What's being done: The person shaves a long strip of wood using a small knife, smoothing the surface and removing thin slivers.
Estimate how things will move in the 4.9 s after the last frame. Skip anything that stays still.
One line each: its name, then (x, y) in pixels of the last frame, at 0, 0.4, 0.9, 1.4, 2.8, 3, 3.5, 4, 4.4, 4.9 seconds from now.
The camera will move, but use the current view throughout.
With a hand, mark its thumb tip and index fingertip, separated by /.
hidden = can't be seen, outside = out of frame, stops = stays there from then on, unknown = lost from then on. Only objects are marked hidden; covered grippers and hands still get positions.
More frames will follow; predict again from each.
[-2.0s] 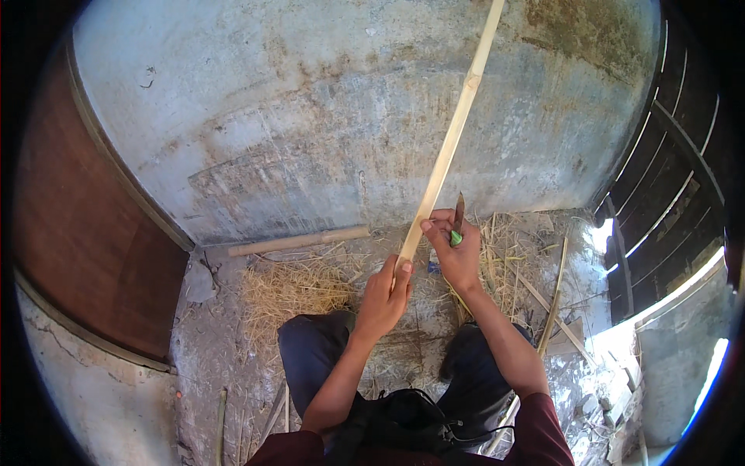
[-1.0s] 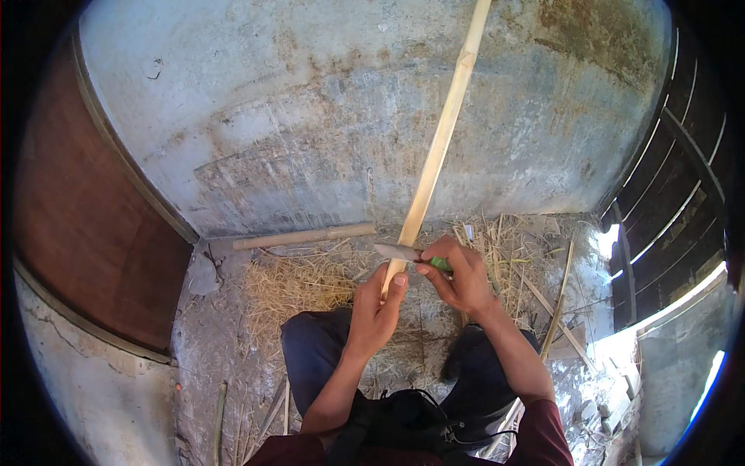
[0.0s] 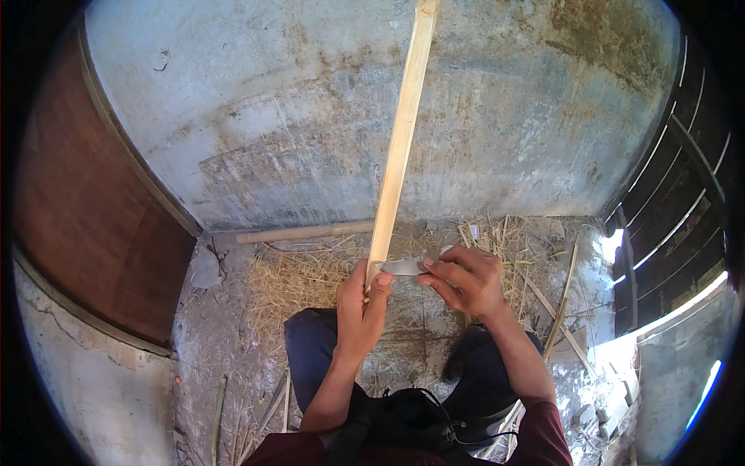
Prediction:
left hand: (386, 272)/(386, 279) (380, 270)/(383, 277) (380, 266)/(385, 274) (387, 268)/(390, 273) (397, 268)/(392, 279) (399, 265)/(393, 289) (405, 267)/(397, 291) (414, 289)/(412, 306) (392, 272)/(407, 297) (397, 280)/(404, 298)
right hand: (421, 280)/(427, 266) (418, 282)/(427, 273) (419, 281)/(428, 271) (420, 277)/(430, 268) (421, 276)/(429, 268) (423, 273)/(433, 264) (429, 269)/(440, 263) (507, 209)/(515, 215) (486, 234)/(499, 233) (449, 256)/(460, 249)

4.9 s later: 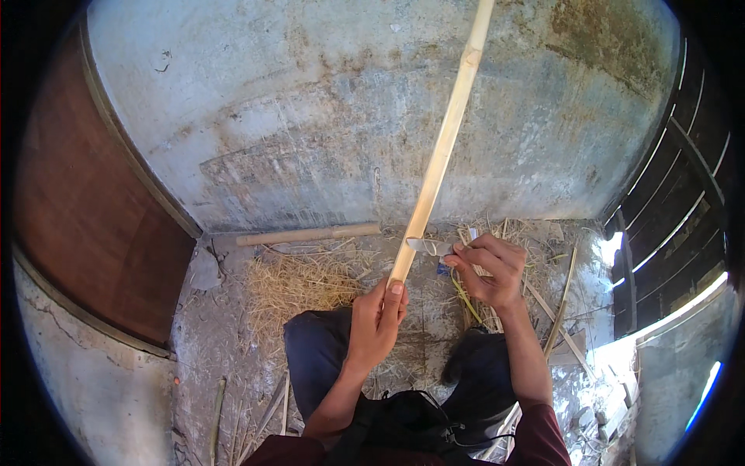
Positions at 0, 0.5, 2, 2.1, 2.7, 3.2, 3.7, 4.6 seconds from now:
left hand: (397, 283)/(403, 301) (399, 291)/(402, 305) (399, 293)/(405, 318) (395, 292)/(404, 318) (378, 277)/(398, 289) (358, 260)/(379, 256) (353, 261)/(372, 256) (306, 304)/(266, 283)
right hand: (449, 260)/(459, 252) (456, 255)/(468, 248) (480, 268)/(488, 256) (472, 275)/(475, 263) (450, 246)/(457, 230) (436, 247)/(433, 247) (422, 260)/(415, 252) (450, 257)/(445, 248)

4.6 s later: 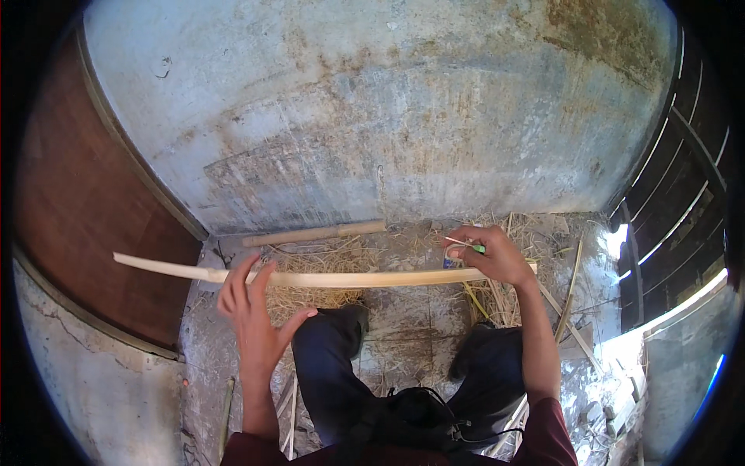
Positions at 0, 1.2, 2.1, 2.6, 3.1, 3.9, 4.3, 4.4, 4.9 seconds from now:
left hand: (309, 301)/(268, 280) (377, 296)/(364, 297) (385, 284)/(386, 291) (385, 286)/(379, 293) (387, 286)/(379, 294) (380, 287)/(373, 299) (375, 292)/(369, 302) (376, 299)/(369, 310) (379, 312)/(373, 319)
right hand: (451, 251)/(446, 242) (412, 276)/(420, 263) (407, 283)/(416, 274) (407, 277)/(418, 273) (411, 270)/(421, 267) (413, 258)/(425, 260) (410, 254)/(420, 254) (439, 224)/(447, 227) (486, 207)/(491, 195)

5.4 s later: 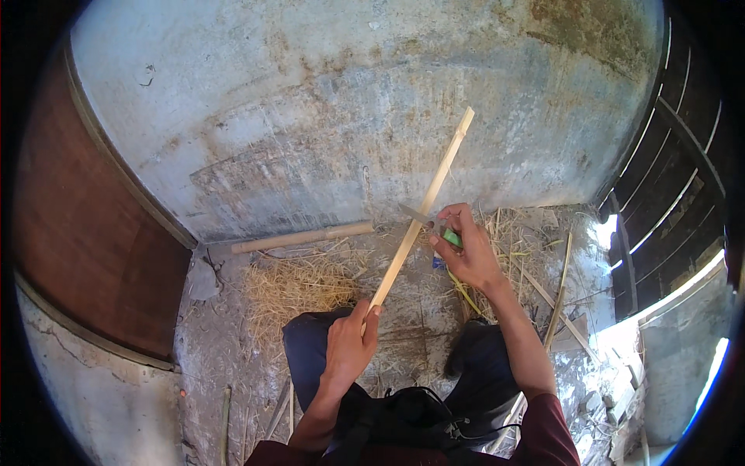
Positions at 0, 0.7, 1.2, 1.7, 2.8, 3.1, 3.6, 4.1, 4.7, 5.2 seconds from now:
left hand: (376, 311)/(373, 314) (378, 306)/(384, 314) (390, 311)/(400, 318) (389, 308)/(389, 305) (389, 308)/(383, 307) (385, 304)/(379, 304) (384, 336)/(378, 337) (385, 312)/(384, 312) (383, 297)/(396, 313) (393, 303)/(381, 310)
right hand: (435, 237)/(444, 215) (441, 251)/(434, 238) (438, 260)/(432, 253) (434, 253)/(433, 250) (428, 256)/(424, 252) (432, 246)/(430, 245) (478, 211)/(477, 206) (439, 256)/(435, 249) (433, 259)/(430, 256) (424, 271)/(418, 263)

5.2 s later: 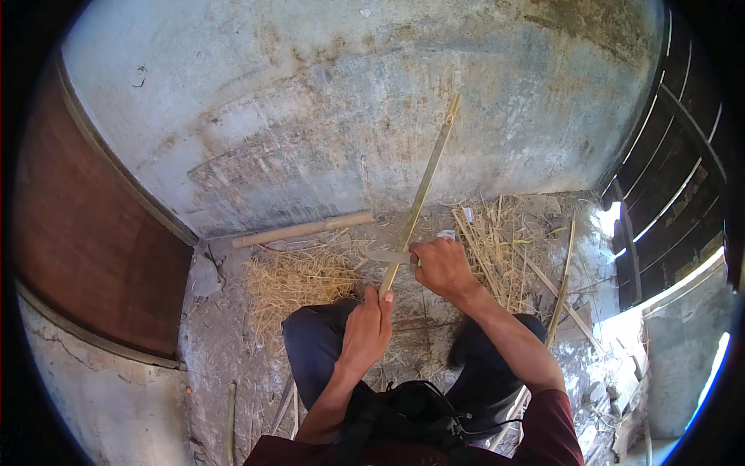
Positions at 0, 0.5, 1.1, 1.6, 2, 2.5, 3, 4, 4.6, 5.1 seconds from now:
left hand: (390, 297)/(378, 304) (385, 308)/(376, 312) (383, 302)/(382, 312) (385, 324)/(379, 328) (379, 337)/(375, 342) (377, 316)/(371, 323) (382, 316)/(371, 320) (374, 343)/(363, 344) (373, 335)/(366, 342) (365, 334)/(360, 333)
right hand: (422, 262)/(416, 254) (437, 233)/(434, 229) (421, 257)/(416, 250) (441, 222)/(437, 217) (463, 203)/(461, 199) (431, 250)/(426, 243) (426, 251)/(418, 242) (467, 198)/(465, 196) (460, 200)/(470, 183) (459, 191)/(467, 186)

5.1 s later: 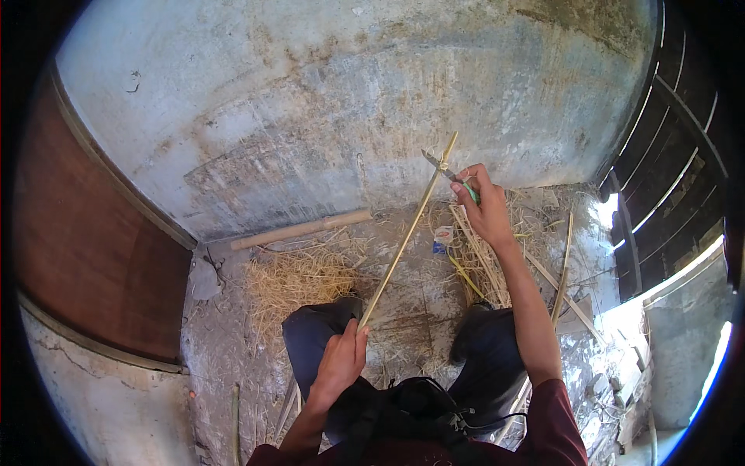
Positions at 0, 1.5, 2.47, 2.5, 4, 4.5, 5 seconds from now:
left hand: (367, 331)/(361, 330) (370, 329)/(359, 334) (340, 338)/(337, 344) (344, 333)/(340, 338) (353, 303)/(345, 332) (352, 309)/(352, 326) (356, 304)/(352, 325)
right hand: (456, 185)/(465, 180) (460, 197)/(465, 189) (508, 194)/(514, 196) (509, 197)/(516, 198) (456, 192)/(468, 189) (450, 193)/(463, 192) (470, 176)/(481, 183)

